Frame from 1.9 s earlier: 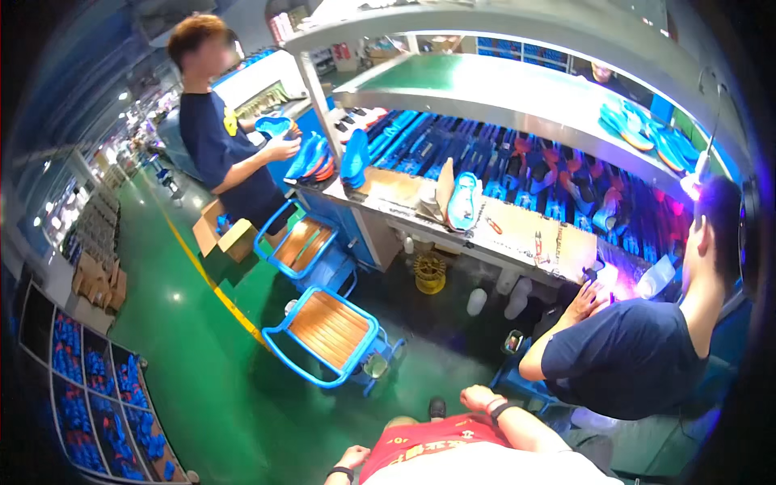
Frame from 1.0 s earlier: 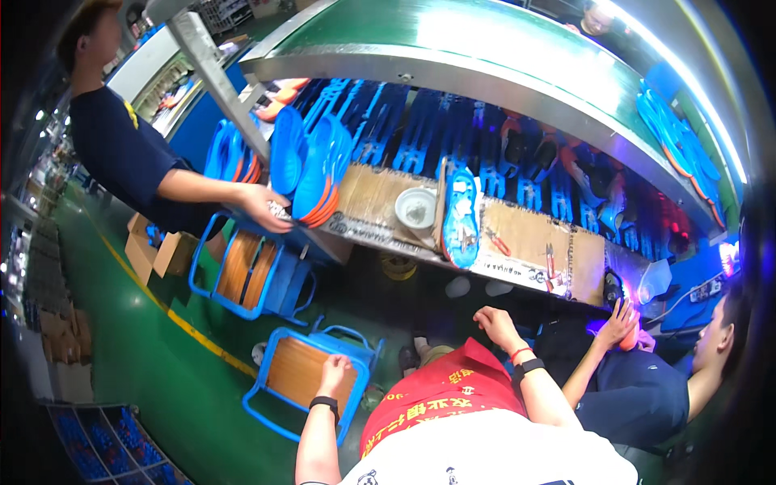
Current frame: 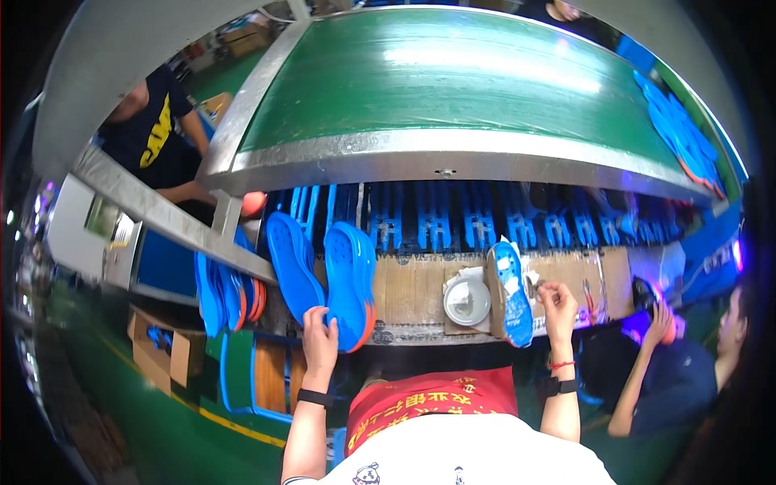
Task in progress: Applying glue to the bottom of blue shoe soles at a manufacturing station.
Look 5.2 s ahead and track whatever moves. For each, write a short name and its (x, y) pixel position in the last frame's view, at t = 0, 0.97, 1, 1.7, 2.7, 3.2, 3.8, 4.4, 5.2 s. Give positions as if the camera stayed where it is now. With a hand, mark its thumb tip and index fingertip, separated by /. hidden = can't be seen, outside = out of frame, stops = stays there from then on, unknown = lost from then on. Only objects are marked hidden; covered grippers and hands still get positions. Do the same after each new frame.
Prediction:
glue applicator with white pad: (533, 280) (463, 300) (463, 300) (461, 301) (428, 320) (433, 313) (449, 308) (612, 362) (524, 323)
blue shoe sole: (349, 284) (330, 281) (329, 279) (363, 222) (385, 198) (392, 201) (408, 207) (600, 224) (640, 93)
left hand: (334, 322)/(327, 313) (325, 329)/(321, 295) (327, 335)/(323, 294) (380, 313)/(367, 272) (400, 309)/(381, 265) (402, 311)/(387, 274) (411, 309)/(394, 265) (601, 273)/(592, 242) (308, 310)/(275, 297)
right hand: (541, 292)/(544, 290) (466, 309)/(469, 306) (465, 309)/(469, 307) (464, 312)/(468, 309) (441, 335)/(446, 324) (444, 327)/(451, 316) (460, 325)/(464, 318) (618, 374)/(621, 374) (540, 332)/(544, 327)

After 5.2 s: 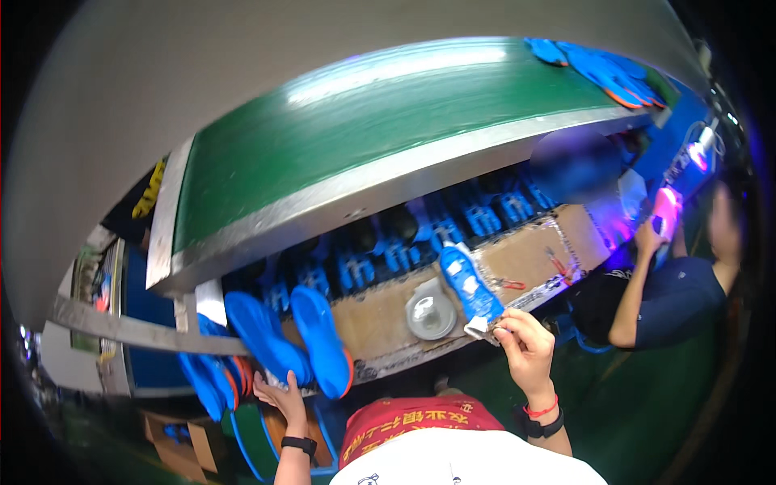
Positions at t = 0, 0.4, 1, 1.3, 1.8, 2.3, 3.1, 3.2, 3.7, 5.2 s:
glue applicator with white pad: (480, 329) (423, 343) (410, 352) (376, 367) (368, 367) (370, 363) (568, 312) (561, 306) (410, 340) (384, 357)
blue shoe sole: (266, 338) (268, 344) (248, 362) (261, 313) (281, 310) (284, 311) (579, 112) (568, 77) stops
blue shoe sole: (321, 341) (321, 341) (321, 341) (321, 341) (321, 341) (321, 341) (321, 341) (321, 341) (320, 340) (279, 291)
left hand: (290, 375)/(257, 373) (280, 380)/(275, 384) (304, 395)/(288, 375) (326, 378)/(309, 365) (337, 376)/(323, 374) (337, 376)/(323, 374) (565, 123)/(528, 107) (552, 131)/(513, 104) (332, 377)/(314, 368) (338, 366)/(313, 342)
right hand: (499, 330)/(502, 325) (442, 345)/(442, 338) (427, 355)/(429, 348) (395, 373)/(397, 364) (388, 376)/(384, 365) (387, 369)/(387, 360) (581, 320)/(583, 317) (575, 314)/(578, 313) (423, 352)/(422, 344) (403, 363)/(402, 354)

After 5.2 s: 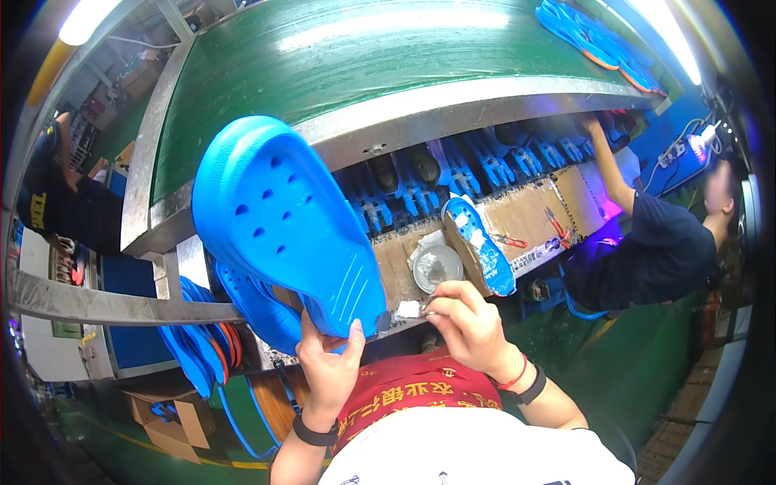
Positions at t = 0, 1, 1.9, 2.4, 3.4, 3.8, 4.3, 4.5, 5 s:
glue applicator with white pad: (411, 309) (392, 313) (570, 275) (470, 283) (405, 316) (401, 330) (429, 306) (510, 271) (568, 271)
blue shoe sole: (293, 230) (306, 224) (475, 52) (536, 5) (536, 5) (536, 5) (536, 5) hidden hidden
blue shoe sole: (261, 309) (261, 309) (261, 309) (263, 302) (291, 228) (298, 226) (329, 212) (418, 183) (552, 24)
left hand: (356, 323)/(326, 295) (360, 325)/(326, 295) (565, 152)/(528, 93) (271, 330)/(262, 339) (360, 330)/(324, 311) (367, 335)/(334, 321) (384, 327)/(350, 306) (432, 297)/(388, 262) (565, 138)/(544, 104)
right hand: (432, 317)/(433, 306) (412, 318)/(413, 309) (584, 284)/(588, 283) (491, 284)/(493, 280) (427, 326)/(427, 316) (422, 335)/(422, 324) (448, 314)/(451, 302) (527, 278)/(532, 271) (582, 280)/(585, 275)

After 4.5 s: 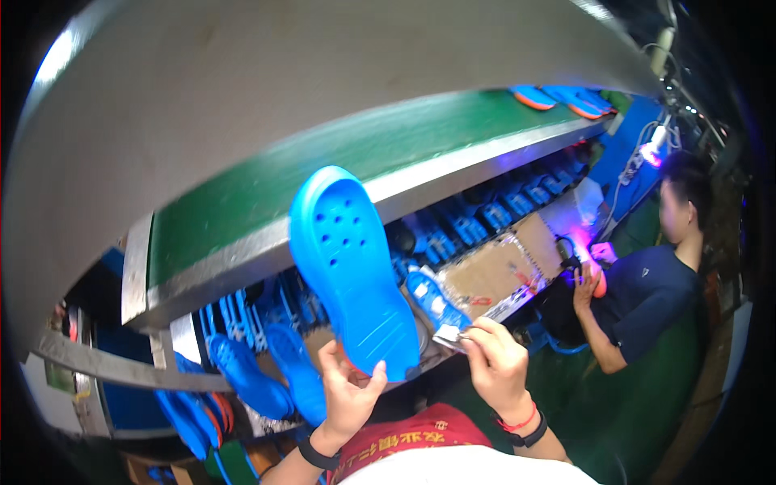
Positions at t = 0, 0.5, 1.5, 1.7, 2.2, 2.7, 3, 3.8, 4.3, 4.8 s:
glue applicator with white pad: (450, 337) (515, 326) (393, 369) (396, 368) (371, 388) (355, 389) (352, 393) (510, 335) (440, 353) (381, 372)
blue shoe sole: (354, 276) (463, 105) (463, 105) (463, 105) (463, 105) (463, 105) (463, 105) hidden hidden hidden
blue shoe sole: (297, 370) (297, 370) (303, 373) (300, 371) (270, 340) (271, 317) (268, 319) (482, 155) (442, 97) (442, 97)
left hand: (384, 365)/(345, 338) (503, 202)/(481, 174) (298, 405)/(293, 403) (291, 403)/(286, 400) (321, 401)/(285, 379) (329, 393)/(291, 370) (326, 396)/(288, 374) (485, 155)/(449, 136) (279, 372)/(256, 374) (206, 435)/(223, 424)
right hand: (468, 340)/(470, 335) (530, 331)/(533, 327) (409, 371)/(407, 364) (411, 371)/(410, 363) (389, 389)/(390, 381) (374, 395)/(369, 386) (370, 397)/(367, 387) (525, 340)/(529, 337) (459, 354)/(458, 349) (399, 373)/(396, 369)

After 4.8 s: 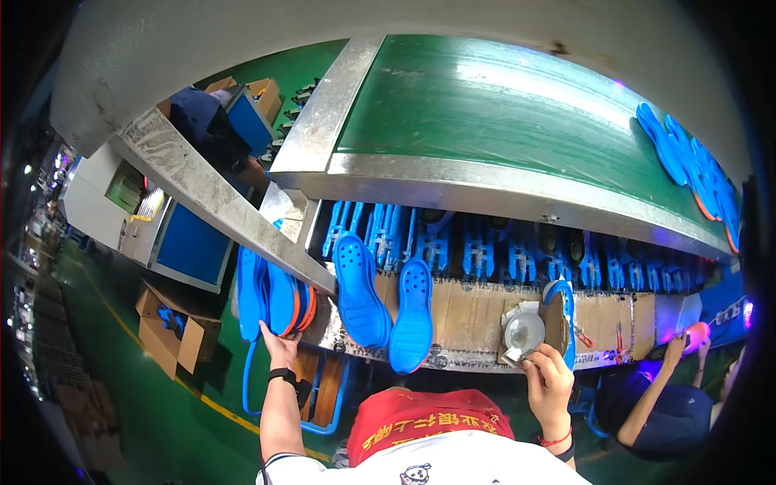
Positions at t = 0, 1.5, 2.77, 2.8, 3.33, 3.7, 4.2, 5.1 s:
glue applicator with white pad: (515, 355) (515, 356) (516, 334) (516, 334) (517, 337) (522, 354) (512, 359) (636, 371)
stack of blue and orange soles: (286, 295) (471, 296) (484, 304) stops
blue shoe sole: (360, 292) (360, 292) (360, 298) (366, 296) (452, 266) (494, 249) (505, 258) (684, 225)
blue shoe sole: hidden (464, 292) (499, 300) (499, 300) (499, 300) hidden hidden hidden
left hand: (259, 319)/(281, 316) (440, 345)/(442, 338) (362, 353)/(354, 325) (367, 354)/(358, 324) (451, 350)/(435, 310) (484, 346)/(469, 315) (480, 352)/(459, 307) (687, 250)/(670, 217)
right hand: (529, 364)/(532, 359) (523, 364)/(526, 358) (518, 347)/(521, 340) (518, 347)/(521, 340) (521, 349)/(524, 343) (532, 365)/(540, 358) (521, 369)/(530, 361) (641, 384)/(643, 382)

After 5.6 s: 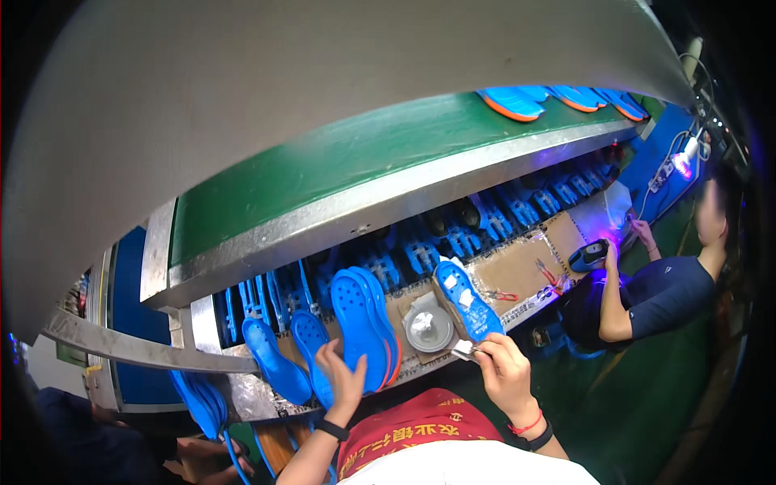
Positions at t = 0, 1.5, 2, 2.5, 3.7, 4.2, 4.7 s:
glue applicator with white pad: (464, 350) (388, 383) (404, 367) (505, 335) (429, 330) (427, 332) (398, 362)
blue shoe sole: (359, 327) (333, 305) (346, 297) (477, 142) (452, 94) stops
blue shoe sole: (276, 361) (276, 361) (276, 361) (276, 361) (263, 374) (283, 329) (302, 287)
left hand: (363, 358)/(337, 342) (362, 384)/(336, 362) (374, 378)/(340, 350) (485, 147)/(448, 133) (298, 416)/(285, 394) (338, 393)/(318, 370) (357, 370)/(335, 354)
right hand: (480, 354)/(482, 348) (405, 389)/(405, 378) (422, 375)/(420, 365) (519, 343)/(521, 338) (438, 341)/(437, 334) (439, 343)/(435, 334) (417, 368)/(418, 359)

